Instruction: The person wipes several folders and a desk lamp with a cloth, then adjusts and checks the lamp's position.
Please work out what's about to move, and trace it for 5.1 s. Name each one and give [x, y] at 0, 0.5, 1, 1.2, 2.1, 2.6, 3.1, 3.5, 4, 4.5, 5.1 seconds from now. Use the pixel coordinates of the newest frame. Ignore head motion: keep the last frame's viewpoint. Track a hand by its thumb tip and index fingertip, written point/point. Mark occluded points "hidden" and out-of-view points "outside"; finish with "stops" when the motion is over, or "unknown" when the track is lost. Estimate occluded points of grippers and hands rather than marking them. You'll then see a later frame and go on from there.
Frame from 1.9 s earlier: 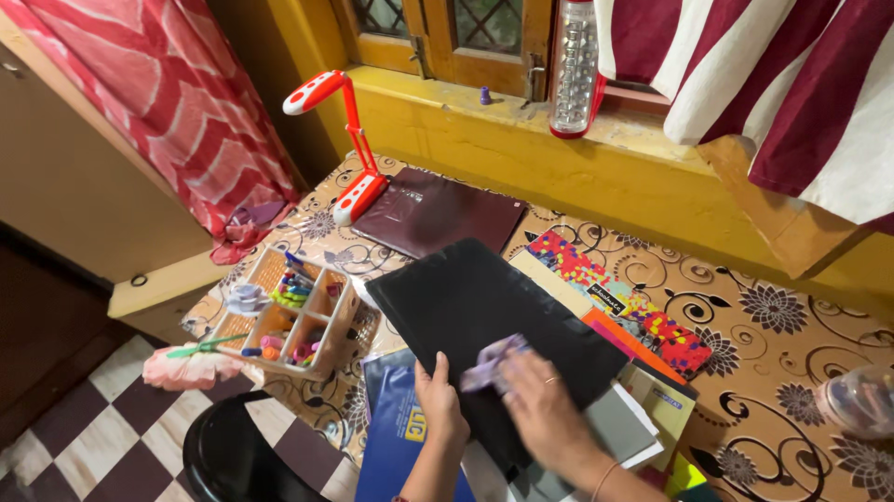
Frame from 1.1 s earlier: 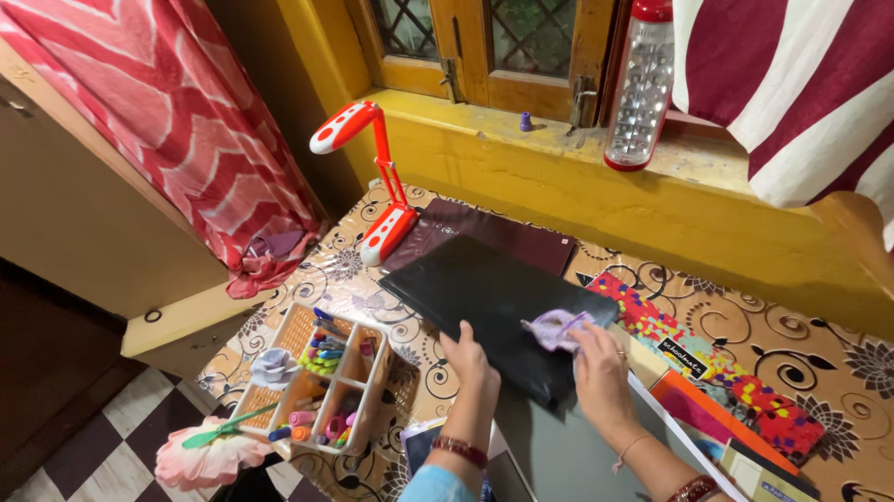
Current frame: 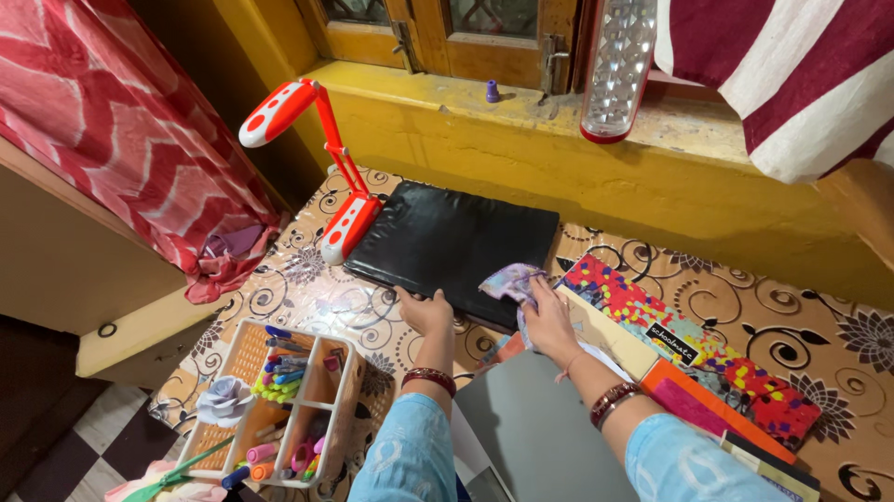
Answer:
black folder: [454, 251] [450, 257] [459, 285] stops
grey file folder with papers: [545, 432] [545, 432] [545, 432] [545, 432] [545, 432] [545, 432] [545, 432] [545, 432] [545, 432] [545, 432] [549, 459]
light purple cloth: [511, 284] [522, 296] [541, 379] [523, 377] [578, 495] [547, 447] [441, 452] outside outside outside [658, 479]
left hand: [440, 294]/[401, 288] [448, 307]/[403, 297] [489, 463]/[423, 437] [492, 486]/[429, 458] outside/[423, 484] outside/[422, 477] outside/[412, 481] outside/[414, 474] outside/[438, 479] outside/[441, 481] outside
right hand: [526, 305]/[533, 278] [538, 302]/[536, 280] [558, 418]/[557, 387] [535, 407]/[528, 370] [600, 479]/[576, 451] [540, 499]/[540, 432] outside/[432, 470] outside outside/[563, 497] outside outside/[658, 470]

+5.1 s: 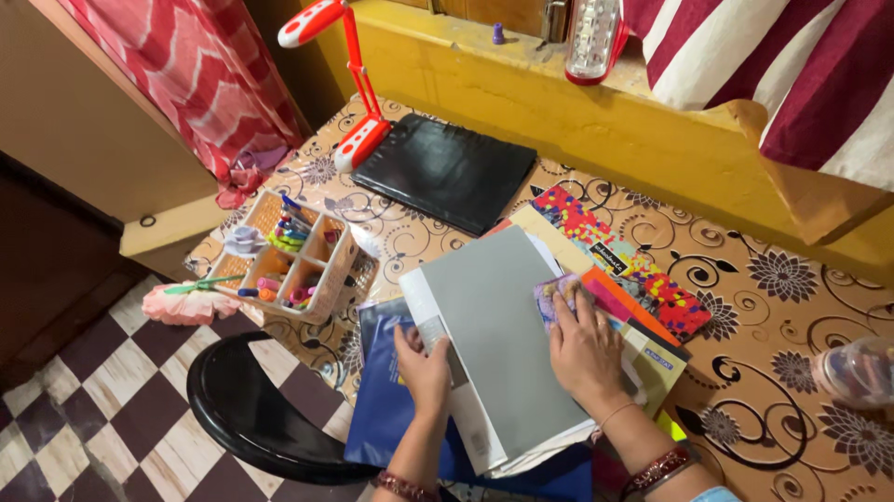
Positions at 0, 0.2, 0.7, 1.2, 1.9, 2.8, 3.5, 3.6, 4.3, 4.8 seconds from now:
grey file folder with papers: [506, 349] [506, 349] [507, 335] [466, 266] [455, 164] [447, 169] [444, 162] [443, 164] [441, 163] [435, 168]
light purple cloth: [556, 297] [561, 298] [570, 297] [585, 272] [529, 204] [516, 189] [512, 183] [510, 186] [511, 179] [505, 177]
left hand: [438, 333]/[394, 318] [459, 330]/[444, 317] [468, 341]/[453, 325] [427, 272]/[435, 265] [433, 181]/[429, 181] [422, 189]/[386, 193] [420, 185]/[378, 187] [420, 187]/[380, 189] [418, 186]/[385, 188] [449, 237]/[425, 216]
right hand: [551, 327]/[557, 292] [557, 326]/[563, 293] [573, 312]/[581, 284] [588, 260]/[588, 259] [516, 173]/[521, 168] [508, 178]/[523, 171] [501, 177]/[516, 176] [498, 182]/[514, 180] [501, 179]/[518, 167] [519, 170]/[516, 161]

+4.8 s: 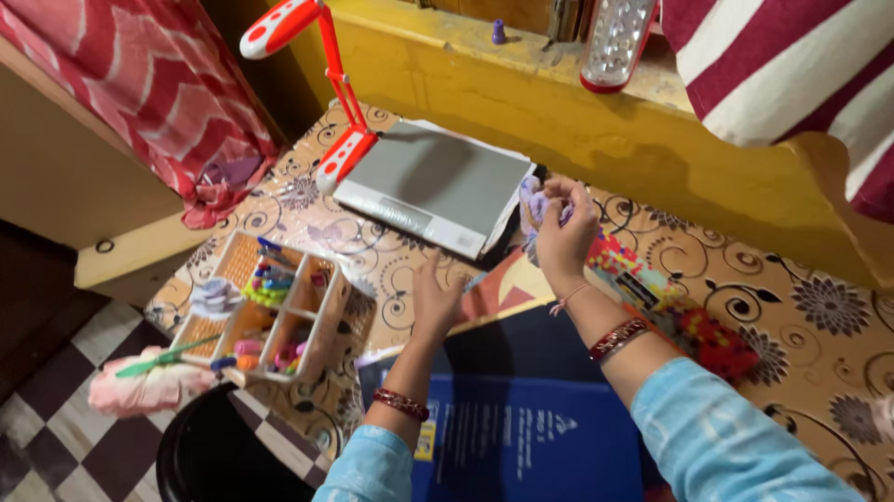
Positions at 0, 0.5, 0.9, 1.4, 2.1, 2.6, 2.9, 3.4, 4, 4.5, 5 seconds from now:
blue LIC folder: [517, 439] [517, 439] [490, 441] [516, 365] [512, 370] [508, 364] [516, 360] [520, 362] [502, 328] [487, 242] [456, 204]
light purple cloth: [535, 209] [517, 368] [510, 414] [473, 403] [564, 335] [535, 312] [529, 351] [532, 370] [632, 314] [606, 254] [544, 210]
left hand: [460, 274]/[429, 247] [459, 409]/[421, 367] [451, 453]/[374, 416] [418, 394]/[411, 382] [415, 397]/[410, 381] [397, 392]/[401, 383] [394, 388]/[386, 379] [404, 404]/[405, 393] [381, 329]/[380, 308] [381, 255]/[381, 238] [386, 208]/[349, 196]
right hand: [554, 201]/[549, 189] [509, 443]/[515, 376] [512, 474]/[522, 413] [468, 441]/[488, 388] [551, 368]/[550, 323] [530, 348]/[523, 323] [521, 403]/[522, 364] [530, 419]/[522, 377] [618, 316]/[647, 287] [597, 242]/[609, 234] [536, 207]/[561, 192]

